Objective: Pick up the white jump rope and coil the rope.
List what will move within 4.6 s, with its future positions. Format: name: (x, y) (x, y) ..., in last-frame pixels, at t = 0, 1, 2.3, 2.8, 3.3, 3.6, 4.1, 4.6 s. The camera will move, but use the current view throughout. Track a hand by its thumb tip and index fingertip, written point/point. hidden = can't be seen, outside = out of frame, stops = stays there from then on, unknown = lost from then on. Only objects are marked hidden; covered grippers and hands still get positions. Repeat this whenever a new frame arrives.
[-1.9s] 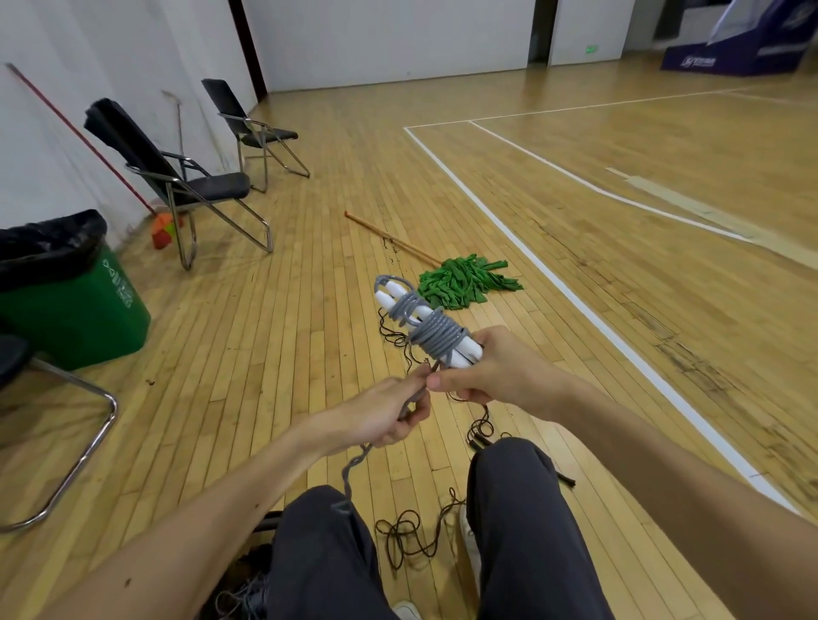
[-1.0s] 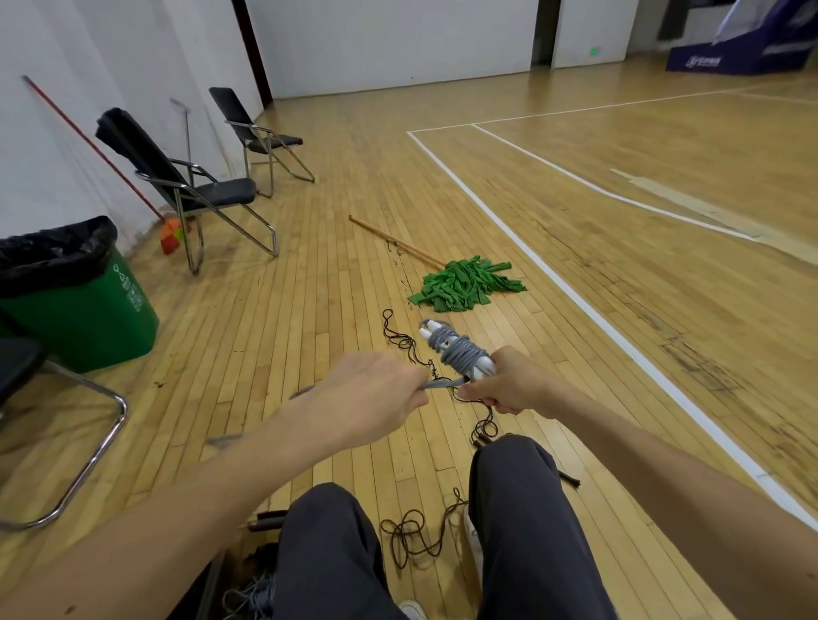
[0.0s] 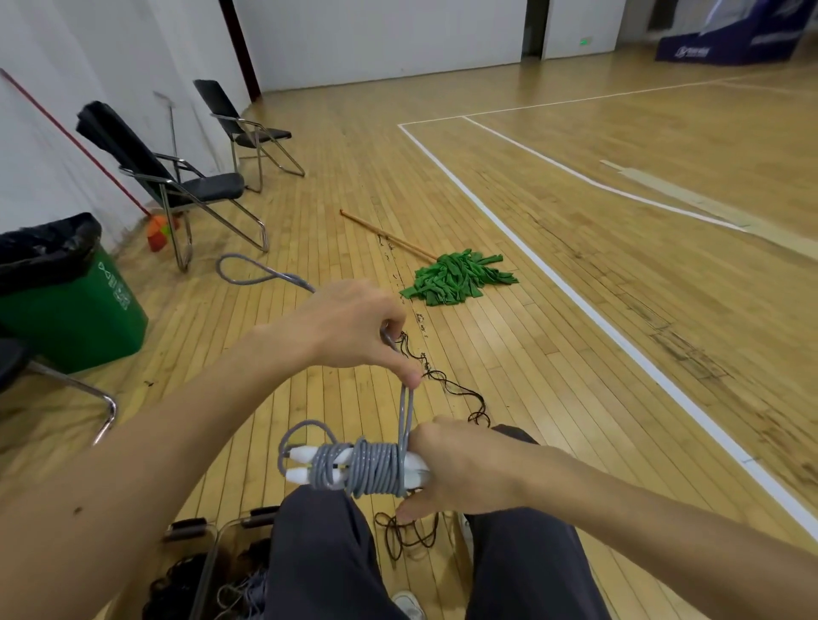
white-handled jump rope with gray cord: (362, 468) (431, 298) (317, 420) (334, 444) (363, 414) (382, 368) (418, 365) (332, 386)
left hand: (425, 383)/(381, 340) (405, 355)/(376, 388) (396, 379)/(352, 343) (407, 400)/(374, 383) (365, 429)/(352, 414) (404, 385)/(401, 425) (405, 394)/(416, 403) (324, 365)/(352, 395)
right hand: (396, 508)/(406, 478) (432, 342)/(435, 344) (353, 458)/(381, 480) (371, 493)/(379, 518) (382, 459)/(382, 485) (400, 404)/(401, 425) (417, 396)/(430, 411) (323, 435)/(359, 414)

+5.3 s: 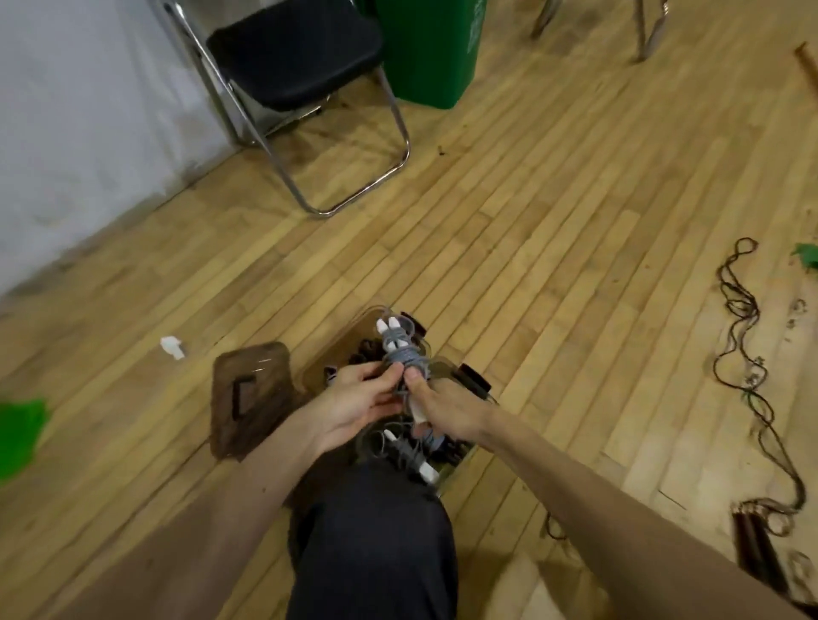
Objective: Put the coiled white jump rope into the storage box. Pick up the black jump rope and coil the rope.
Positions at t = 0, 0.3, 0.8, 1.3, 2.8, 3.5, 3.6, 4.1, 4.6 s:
white-handled jump rope with gray cord: (404, 355) (351, 363) (373, 351) (403, 360) stops
black jump rope: (763, 428) (763, 428) (763, 428) (763, 428) (711, 506) outside hidden hidden hidden
left hand: (404, 367)/(416, 369) (351, 369)/(360, 378) (379, 344)/(366, 365) (548, 377)/(540, 377) (688, 477)/(694, 474) unknown
right hand: (406, 362)/(428, 420) (353, 364)/(372, 369) (389, 354)/(390, 352) (584, 388)/(579, 394) (716, 524)/(725, 509) unknown

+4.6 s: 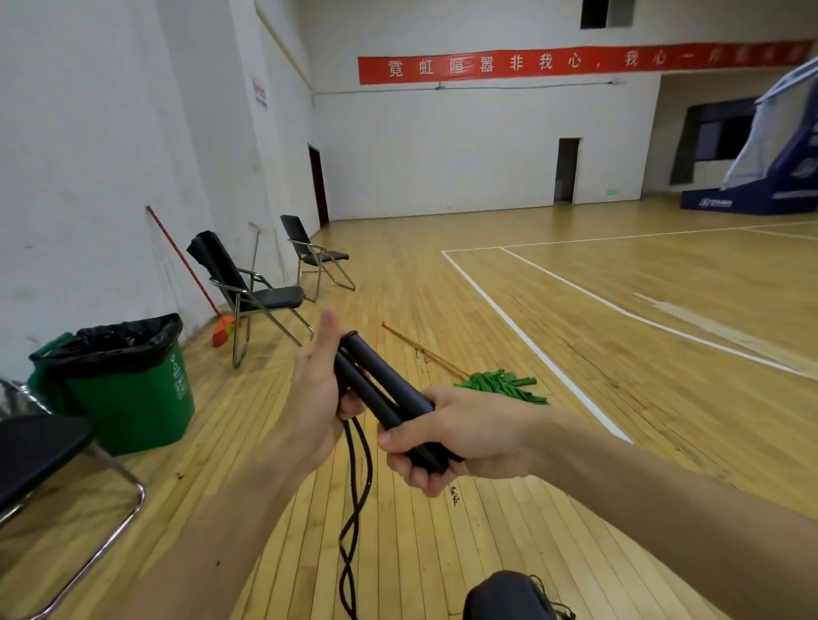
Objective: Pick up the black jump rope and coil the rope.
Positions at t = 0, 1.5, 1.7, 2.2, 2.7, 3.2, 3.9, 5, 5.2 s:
black jump rope: (390, 396) (418, 438) (414, 456) (399, 508) (393, 433) (417, 390) (419, 405) (399, 509) (392, 492)
left hand: (329, 299)/(361, 349) (406, 457)/(407, 439) (393, 483)/(381, 462) (415, 515)/(386, 462) (427, 388)/(418, 396) (396, 386)/(413, 397) (409, 407)/(407, 417) (428, 468)/(416, 468) (438, 440)/(418, 461)
right hand: (378, 452)/(385, 442) (431, 465)/(443, 457) (433, 482)/(441, 470) (431, 527)/(442, 514) (397, 463)/(407, 462) (415, 416)/(413, 411) (438, 422)/(438, 421) (426, 513)/(435, 510) (417, 499)/(423, 496)

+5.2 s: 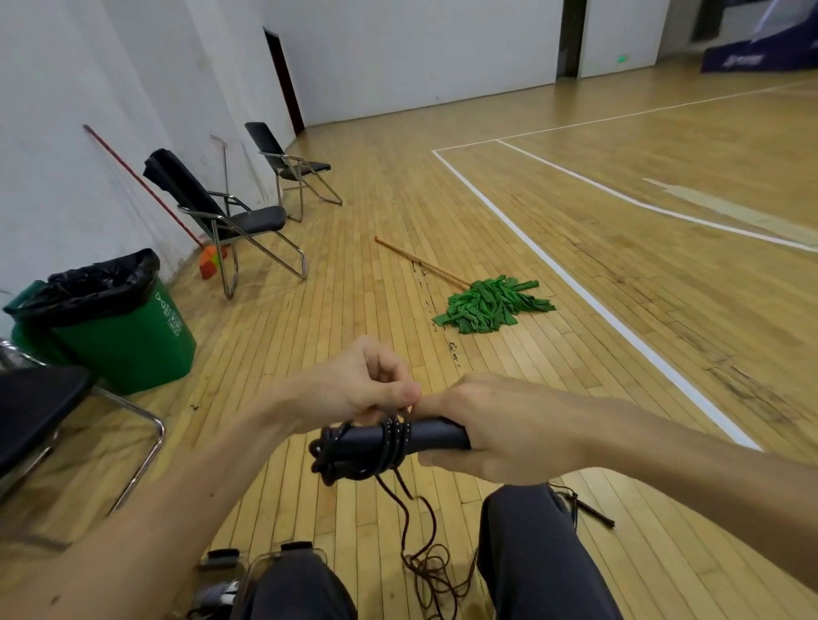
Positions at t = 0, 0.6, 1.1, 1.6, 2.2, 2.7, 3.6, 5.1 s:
black jump rope: (386, 444) (432, 336) (469, 448) (458, 474) (432, 568) outside (409, 469) (422, 545)
left hand: (436, 385)/(413, 409) (409, 359)/(418, 410) (440, 495)/(439, 513) (421, 511)/(409, 514) (434, 517)/(417, 490) (437, 542)/(423, 521) (410, 489)/(413, 520) (448, 468)/(421, 448)
right hand: (415, 453)/(422, 449) (427, 386)/(448, 382) (454, 484)/(470, 486) (455, 506)/(466, 508) (447, 608)/(466, 607) outside (422, 527)/(427, 522) (459, 584)/(462, 584)

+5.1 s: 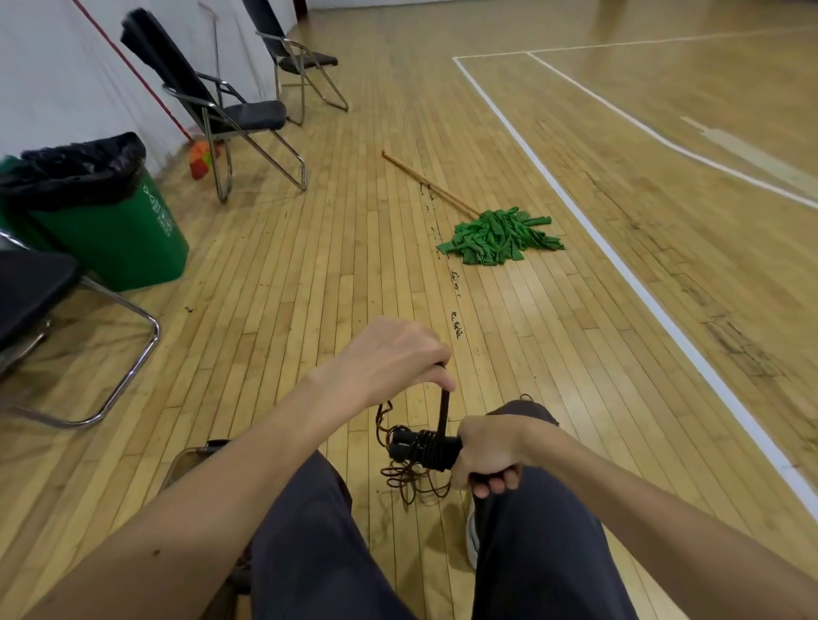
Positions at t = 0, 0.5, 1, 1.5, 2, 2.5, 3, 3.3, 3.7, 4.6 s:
black jump rope: (429, 449) (408, 471) (424, 397) (467, 373) (474, 374) (443, 419) (408, 477) (405, 479) (426, 384) (467, 381)
left hand: (466, 380)/(437, 360) (452, 391)/(420, 381) (403, 399)/(407, 401) (451, 422)/(430, 427) (438, 405)/(436, 397) (455, 365)/(434, 352) (464, 387)/(437, 360) (452, 393)/(435, 369) (418, 400)/(419, 407) (445, 424)/(440, 421)
right hand: (460, 486)/(463, 486) (444, 505)/(451, 507) (424, 456)/(424, 450) (455, 420)/(457, 411) (470, 416)/(472, 408) (451, 467)/(452, 456) (434, 522)/(436, 513) (433, 529)/(443, 526) (439, 453)/(429, 430) (466, 434)/(465, 411)

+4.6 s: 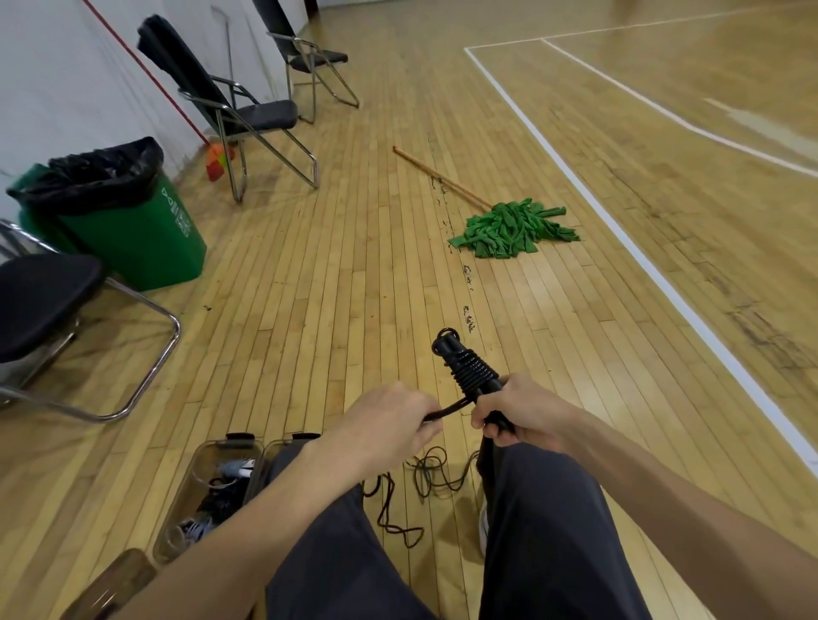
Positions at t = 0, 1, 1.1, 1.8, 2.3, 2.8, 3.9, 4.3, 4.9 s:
black jump rope: (472, 372) (423, 444) (421, 452) (414, 427) (441, 356) (475, 340) (435, 432) (424, 445) (424, 412)
left hand: (448, 415)/(444, 412) (464, 435)/(457, 421) (466, 432)/(456, 428) (448, 402)/(437, 410) (435, 367)/(454, 378) (456, 403)/(456, 413) (462, 377)/(419, 331) (466, 390)/(412, 329) (469, 358)/(412, 359)
right hand: (471, 425)/(470, 403) (467, 482)/(463, 480) (469, 485)/(465, 477) (440, 478)/(448, 479) (440, 410)/(444, 369) (470, 402)/(471, 360) (465, 476)/(466, 466) (474, 484)/(471, 471) (453, 474)/(466, 464)

